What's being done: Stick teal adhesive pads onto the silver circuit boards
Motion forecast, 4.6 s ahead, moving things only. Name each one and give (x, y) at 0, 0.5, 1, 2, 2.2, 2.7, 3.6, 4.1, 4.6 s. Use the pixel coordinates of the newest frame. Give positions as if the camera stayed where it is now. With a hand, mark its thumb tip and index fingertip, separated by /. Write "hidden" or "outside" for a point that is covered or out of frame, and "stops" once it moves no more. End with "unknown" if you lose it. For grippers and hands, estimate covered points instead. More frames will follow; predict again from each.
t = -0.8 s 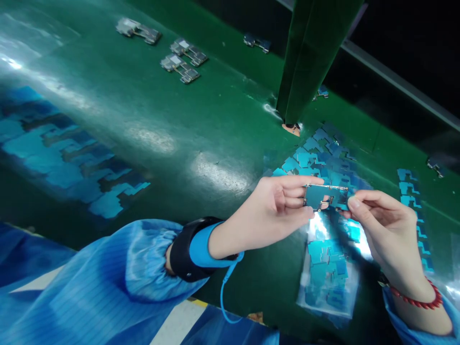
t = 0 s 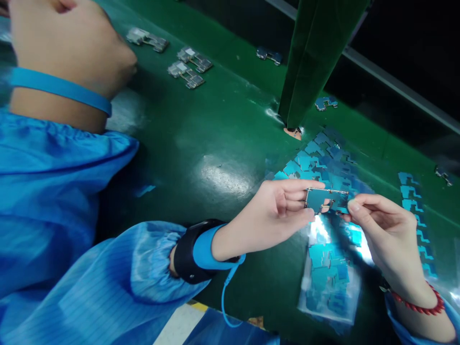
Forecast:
silver circuit board with teal pad: (328, 201) (329, 200) (331, 199) (353, 200) hidden (392, 148) hidden hidden hidden
clear sheet of teal adhesive pads: (333, 233) (333, 233) (333, 233) (333, 233) (333, 233) (333, 233) (333, 233) (338, 238) (341, 247)
left hand: (326, 219)/(330, 189) (322, 214)/(326, 189) (317, 206)/(324, 187) (321, 203)/(327, 185) (323, 203)/(328, 187) (306, 177)/(312, 175) (303, 188)/(310, 187) (321, 197)/(315, 216) (331, 208)/(325, 214)
right hand: (349, 209)/(350, 204) (347, 207)/(348, 204) (346, 207)/(348, 205) (355, 195)/(349, 197) (344, 203)/(339, 206) (397, 148)/(387, 159) (336, 214)/(335, 190) (340, 221)/(337, 205) (321, 227)/(322, 207)

